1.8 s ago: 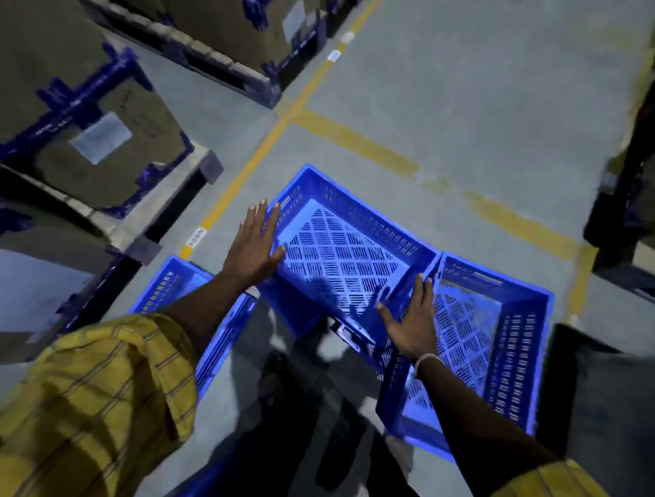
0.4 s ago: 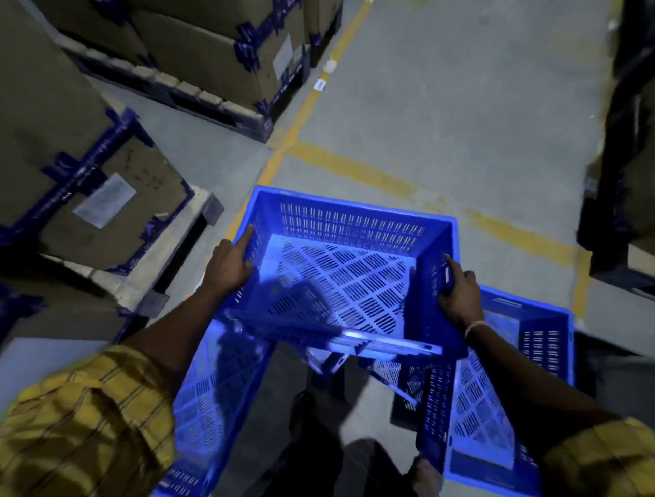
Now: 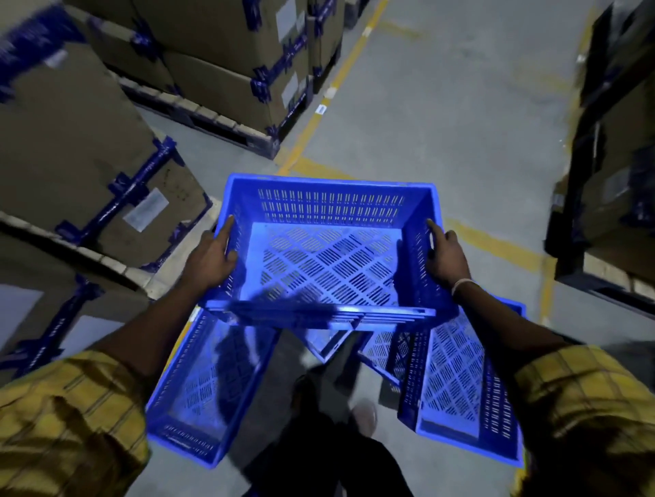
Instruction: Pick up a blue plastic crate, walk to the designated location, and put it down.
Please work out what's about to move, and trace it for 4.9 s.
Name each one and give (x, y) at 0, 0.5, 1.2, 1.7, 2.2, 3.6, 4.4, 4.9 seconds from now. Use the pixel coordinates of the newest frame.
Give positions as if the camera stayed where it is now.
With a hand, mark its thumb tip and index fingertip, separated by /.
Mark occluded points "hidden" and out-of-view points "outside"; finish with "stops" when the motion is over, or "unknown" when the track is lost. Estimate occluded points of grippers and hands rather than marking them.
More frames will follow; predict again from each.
blue plastic crate: (327, 254) (319, 245) (338, 184) (375, 112) (359, 56) outside outside outside
left hand: (233, 253)/(227, 217) (210, 232)/(208, 203) (220, 160)/(220, 124) (260, 82)/(263, 44) (274, 27)/(280, 3) outside outside outside
right hand: (432, 257)/(432, 221) (419, 247)/(434, 214) (444, 196)/(467, 162) (482, 132)/(509, 96) (432, 74)/(454, 48) outside outside outside

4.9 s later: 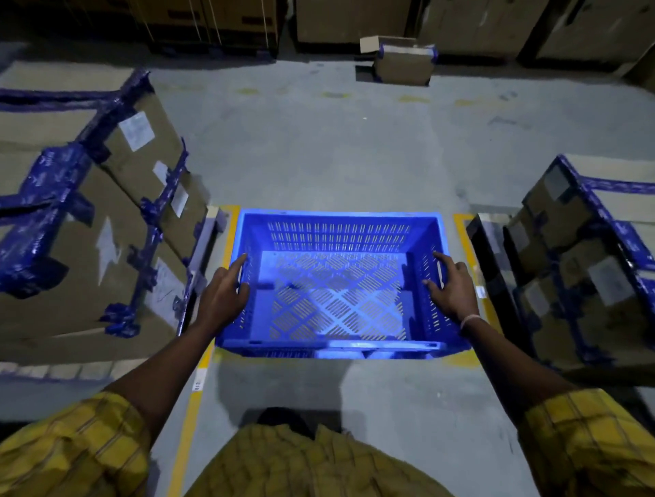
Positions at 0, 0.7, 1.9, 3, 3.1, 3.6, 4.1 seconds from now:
blue plastic crate: (340, 285) (341, 148) (361, 54) (359, 62) (357, 73) (350, 102) (349, 109)
left hand: (244, 285)/(242, 255) (278, 137)/(278, 118) (321, 45)/(320, 33) (331, 53)/(330, 46) (331, 65)/(329, 58) (330, 97)/(324, 93) (329, 105)/(324, 97)
right hand: (426, 282)/(436, 255) (400, 141)/(407, 125) (397, 48)/(403, 36) (385, 58)/(390, 51) (381, 68)/(387, 62) (371, 99)/(375, 91) (368, 106)/(374, 98)

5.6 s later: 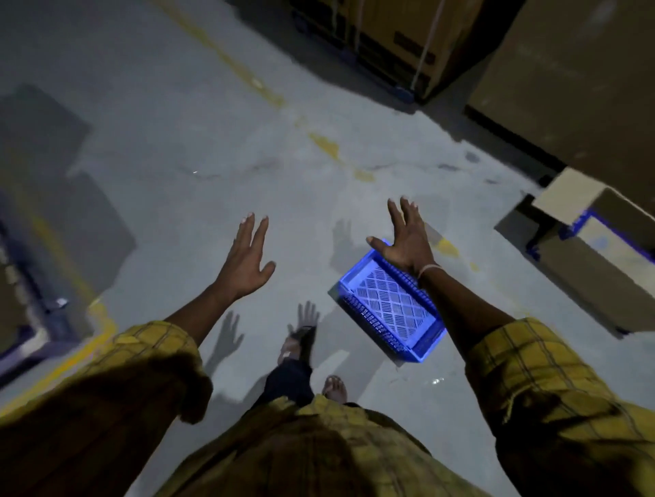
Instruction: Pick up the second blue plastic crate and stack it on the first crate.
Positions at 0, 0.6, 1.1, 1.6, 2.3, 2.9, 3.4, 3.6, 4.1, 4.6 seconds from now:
left hand: (273, 261)/(262, 218) (92, 454)/(26, 428) outside outside unknown
right hand: (370, 237)/(393, 201) (194, 325)/(191, 270) outside outside unknown

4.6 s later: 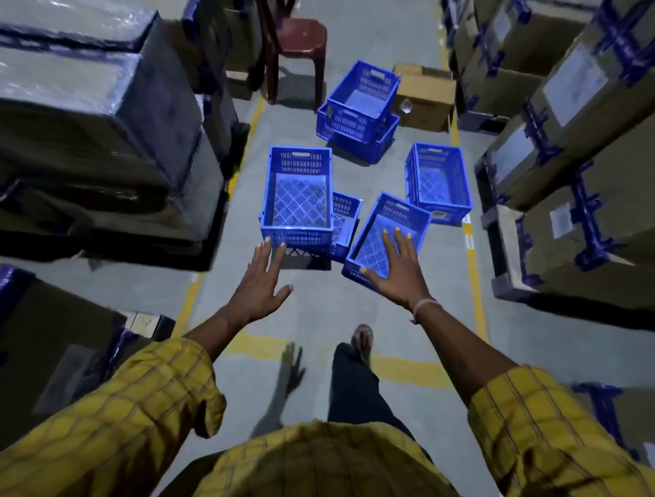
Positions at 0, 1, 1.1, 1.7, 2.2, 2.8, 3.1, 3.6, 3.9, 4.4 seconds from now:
blue plastic crate: (299, 198) (299, 198) (299, 198) (296, 193) (296, 196) (293, 207) (294, 208) (291, 207) (284, 209) (276, 253)
left hand: (291, 285)/(279, 245) (305, 191)/(287, 173) (303, 190)/(284, 181) (308, 223)/(284, 222) (277, 216)/(254, 215) (277, 221)/(260, 208) (274, 222)/(257, 211) (259, 223)/(240, 212) (248, 226)/(223, 218) (271, 310)/(234, 311)
right hand: (363, 269)/(387, 232) (330, 158)/(329, 135) (333, 167)/(324, 148) (333, 202)/(323, 198) (320, 220)/(321, 215) (324, 174)/(320, 161) (322, 176)/(321, 162) (325, 162)/(316, 148) (320, 152)/(310, 136) (299, 172)/(278, 154)

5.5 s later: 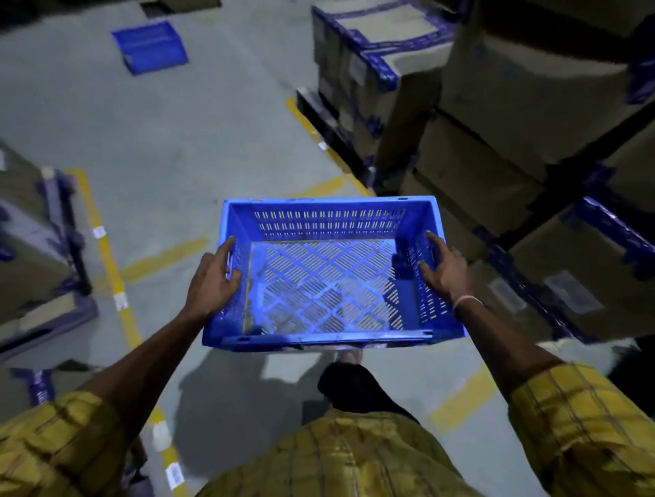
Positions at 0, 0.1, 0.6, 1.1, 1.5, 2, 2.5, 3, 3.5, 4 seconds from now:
blue plastic crate: (332, 275) (318, 256) (266, 172) (202, 118) (166, 69) (155, 15) outside outside outside outside
left hand: (236, 272)/(230, 238) (225, 259)/(216, 227) (185, 192)/(168, 164) (131, 134)/(111, 113) (99, 81)/(80, 58) (100, 20)/(80, 6) (92, 3)/outside outside outside outside
right hand: (419, 266)/(431, 234) (400, 242)/(408, 213) (331, 145)/(331, 123) (256, 94)/(256, 77) (219, 50)/(219, 34) outside outside outside outside outside

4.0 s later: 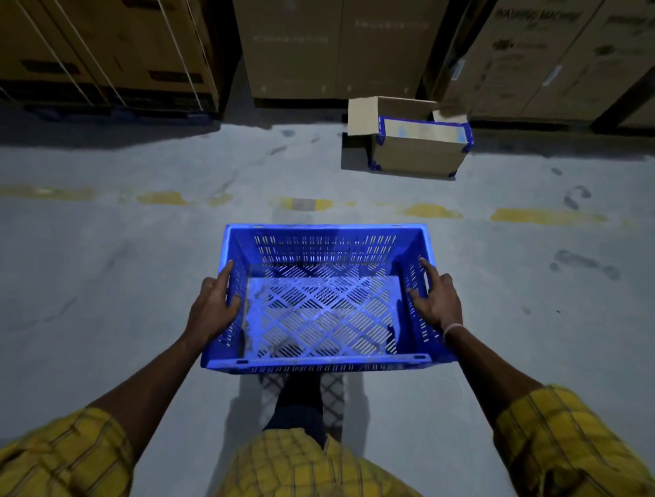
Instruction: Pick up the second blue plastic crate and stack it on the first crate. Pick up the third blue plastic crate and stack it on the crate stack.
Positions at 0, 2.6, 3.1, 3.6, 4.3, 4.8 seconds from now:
blue plastic crate: (326, 299) hidden (330, 241) stops

